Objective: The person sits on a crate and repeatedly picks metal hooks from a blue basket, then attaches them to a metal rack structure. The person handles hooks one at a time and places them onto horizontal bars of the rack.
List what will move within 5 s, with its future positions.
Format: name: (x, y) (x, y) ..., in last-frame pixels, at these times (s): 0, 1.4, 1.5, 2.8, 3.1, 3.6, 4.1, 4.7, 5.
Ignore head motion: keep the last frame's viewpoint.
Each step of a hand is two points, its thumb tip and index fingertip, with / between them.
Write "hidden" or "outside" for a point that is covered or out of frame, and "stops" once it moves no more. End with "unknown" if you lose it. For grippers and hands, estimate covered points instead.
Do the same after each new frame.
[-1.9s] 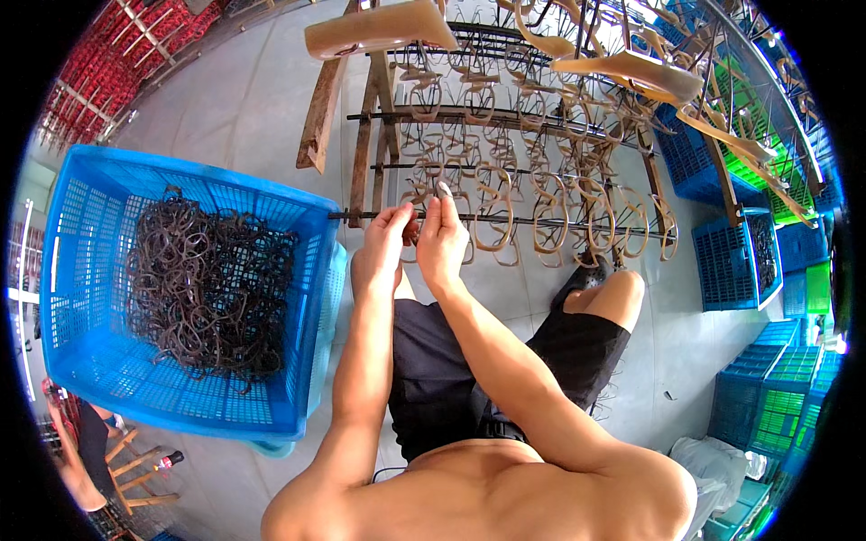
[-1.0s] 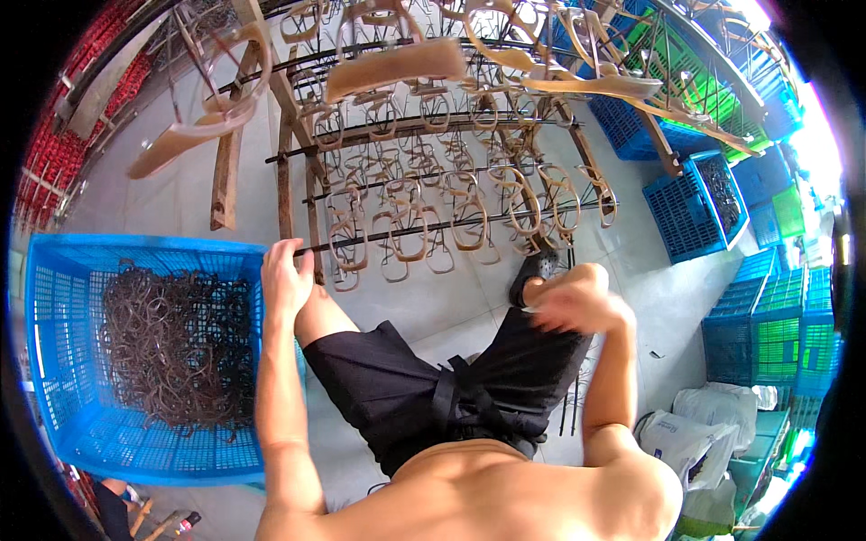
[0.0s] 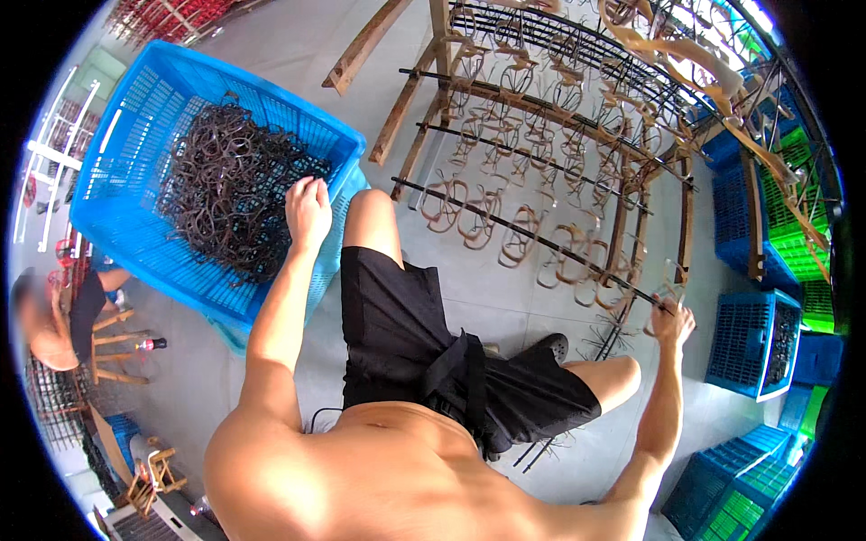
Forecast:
dark metal rod with wire hooks: hidden (601, 379) (601, 379) (577, 378) (596, 402) (662, 433) (556, 230) (537, 207) (526, 209)
left hand: (324, 185)/(318, 180) (280, 199)/(267, 204) (274, 202)/(261, 208) (276, 189)/(257, 191) (305, 193)/(279, 191) (601, 273)/(604, 276) (427, 151)/(435, 165) (415, 169)/(416, 179) (292, 192)/(288, 193)
right hand: (656, 301)/(665, 309) (600, 265)/(602, 262) (598, 260)/(600, 258) (533, 448)/(518, 464) (565, 465)/(543, 472) outside (706, 341)/(707, 356) (667, 258)/(671, 270) (661, 272)/(666, 279)

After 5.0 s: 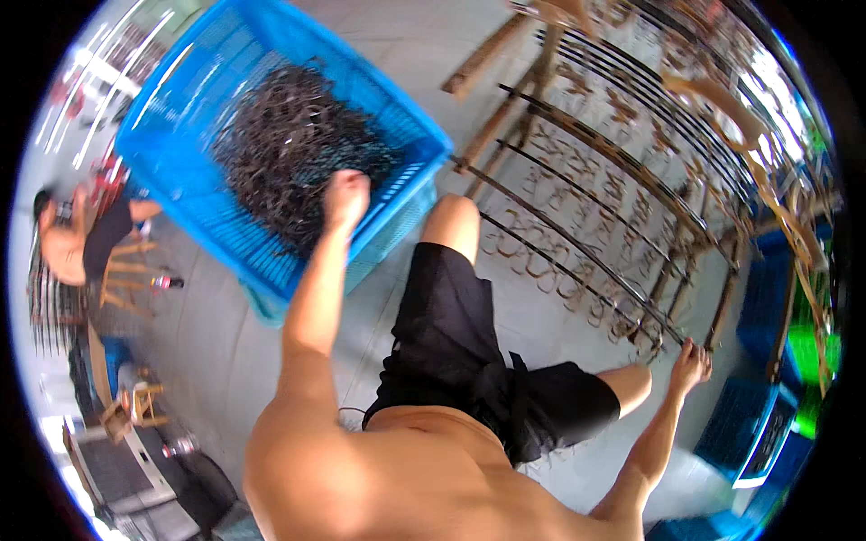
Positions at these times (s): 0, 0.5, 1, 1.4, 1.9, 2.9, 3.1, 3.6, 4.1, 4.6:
dark metal rod with wire hooks: (582, 248) (600, 261) (590, 252) stops
translucent brown eyeglass frame: hidden hidden hidden hidden hidden (697, 353) (714, 344) (711, 329) (704, 314) (704, 311)
translucent brown eyeglass frame: hidden hidden hidden hidden (338, 173) (530, 281) (565, 319) (569, 329) (574, 327) (584, 321)
translucent brown eyeglass frame: hidden hidden hidden hidden hidden (517, 305) (558, 336) (565, 349) (579, 344) (589, 342)
left hand: (363, 179)/(357, 178) (293, 208)/(288, 192) (318, 199)/(313, 200) (309, 201)/(303, 203) (283, 188)/(294, 184) (502, 295)/(513, 271) (531, 322)/(548, 308) (548, 321)/(554, 320) (554, 314)/(561, 316) (558, 311)/(568, 316)
right hand: (690, 338)/(693, 345) (689, 317)/(690, 329) (663, 356)/(680, 365) (499, 323)/(506, 314) (391, 229)/(397, 224) (696, 362)/(693, 354) (720, 363)/(717, 354) (715, 346)/(714, 340) (706, 333)/(703, 323) (710, 333)/(705, 325)

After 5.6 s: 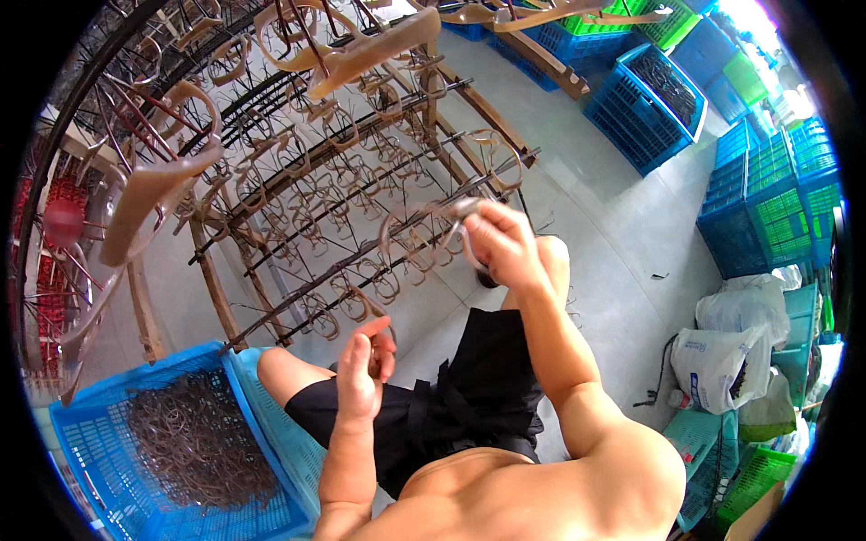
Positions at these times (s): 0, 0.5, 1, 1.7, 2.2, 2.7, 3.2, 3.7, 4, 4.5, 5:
translucent brown eyeglass frame: (426, 233) (454, 175) (450, 164) (461, 174) stops
translucent brown eyeglass frame: (372, 325) (423, 351) (398, 343) (404, 342) (353, 287) (425, 179) (414, 189) (414, 186) (420, 190) (428, 195) (428, 195)
translucent brown eyeglass frame: hidden hidden hidden hidden hidden hidden hidden hidden hidden (217, 409) (200, 434)
left hand: (359, 335)/(386, 321) (404, 361)/(403, 344) (375, 354)/(383, 353) (359, 346)/(370, 343) (360, 344)/(359, 335) (243, 412)/(242, 418) (237, 414)/(235, 418) (250, 421)/(248, 424) (220, 444)/(222, 442) (234, 438)/(233, 432) (222, 444)/(230, 434)
right hand: (459, 231)/(448, 225) (474, 164)/(465, 168) (452, 172)/(450, 178) (429, 238)/(427, 212) (371, 298)/(365, 271) (427, 179)/(424, 185) (415, 182)/(411, 186) (412, 184)/(414, 194) (409, 196)/(419, 191) (234, 401)/(240, 374) (230, 426)/(234, 423)

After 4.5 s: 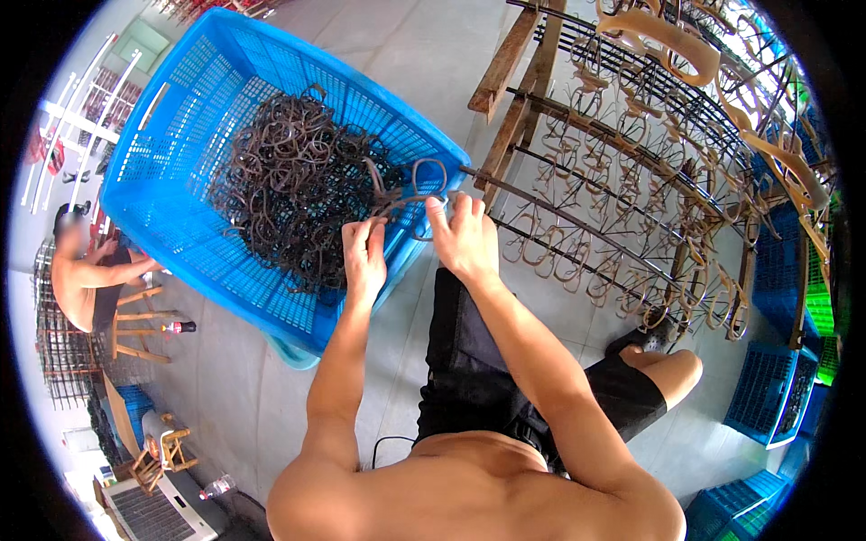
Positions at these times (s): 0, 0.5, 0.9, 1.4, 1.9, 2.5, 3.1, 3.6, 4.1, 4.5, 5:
translucent brown eyeglass frame: (413, 196) (363, 190) (396, 185) (406, 203) (446, 237) (665, 240) (645, 229) (656, 240) (657, 251) stops
translucent brown eyeglass frame: hidden hidden hidden hidden hidden (390, 194) (377, 211) (387, 171) (511, 224) (472, 186) (620, 230)
translucent brown eyeglass frame: hidden hidden hidden hidden hidden hidden hidden (409, 208) (491, 291) (504, 246) (477, 209)
left hand: (376, 227)/(379, 222) (354, 217)/(368, 218) (379, 223)/(399, 225) (372, 244)/(379, 235) (403, 224)/(410, 238) (361, 204)/(366, 206) (370, 213)/(367, 197) (358, 207)/(365, 203) (458, 256)/(460, 243) (464, 256)/(466, 247) (435, 234)/(443, 223)
right hand: (431, 210)/(456, 199) (397, 218)/(399, 220) (416, 208)/(412, 220) (429, 227)/(419, 203) (471, 282)/(484, 274) (675, 249)/(663, 247) (655, 239)/(643, 239) (662, 245)/(652, 250) (534, 293)/(547, 256) (538, 276)/(542, 260) (634, 233)/(627, 231)

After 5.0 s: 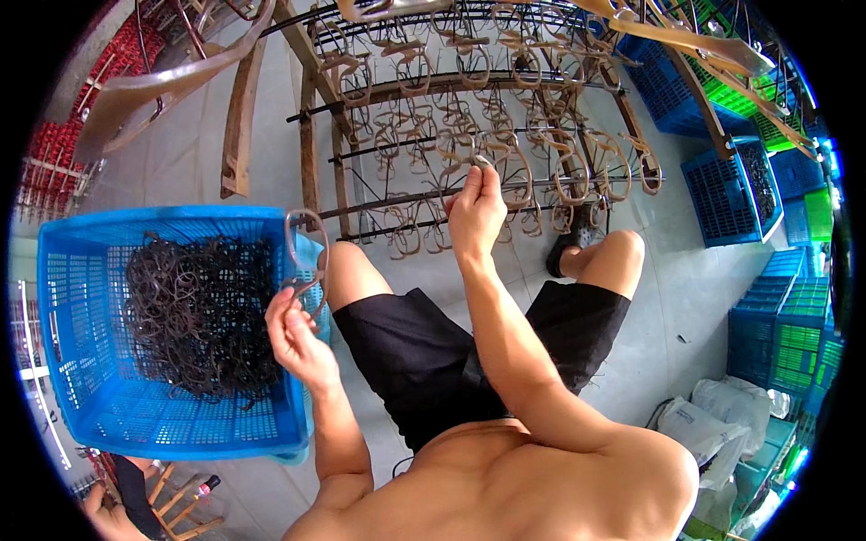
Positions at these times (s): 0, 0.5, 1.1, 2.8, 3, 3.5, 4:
translucent brown eyeglass frame: (460, 176) (441, 166) (456, 173) (446, 180) stops
translucent brown eyeglass frame: (307, 264) (304, 272) (335, 281) (364, 187) (369, 196) (366, 194) (362, 191)
left hand: (287, 312)/(289, 297) (270, 312)/(282, 300) (303, 315)/(313, 307) (346, 211)/(348, 211) (347, 205)/(355, 211) stops
right hand: (475, 170)/(469, 172) (455, 168)/(445, 182) (455, 179)/(464, 172) (370, 203)/(375, 186) (375, 198)/(379, 182) (369, 198)/(373, 180) (367, 204)/(369, 184)

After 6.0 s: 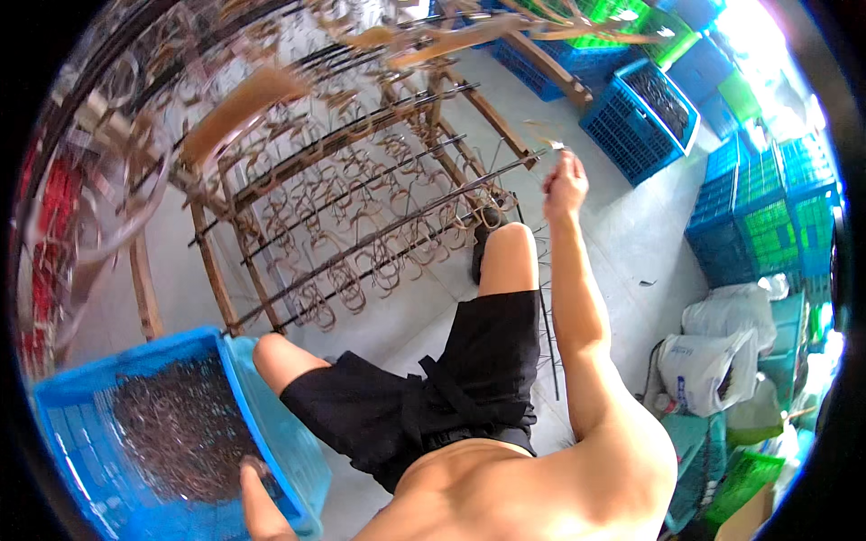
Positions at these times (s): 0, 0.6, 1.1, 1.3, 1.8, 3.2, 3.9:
translucent brown eyeglass frame: (548, 146) (495, 158) (493, 160) (475, 169) (481, 163) (486, 159) (474, 163)
translucent brown eyeglass frame: hidden (206, 417) (245, 406) (282, 379) (362, 366) (380, 360) (392, 356)
left hand: (254, 465)/(252, 463) (195, 422)/(206, 425) (210, 421)/(231, 417) (253, 407)/(264, 403) (318, 379)/(331, 370) (339, 367)/(352, 360) (353, 361)/(365, 354)
right hand: (565, 156)/(558, 155) (515, 156)/(507, 156) (511, 156)/(503, 154) (492, 162)/(485, 160) (502, 158)/(493, 159) (506, 153)/(499, 156) (490, 161)/(482, 161)

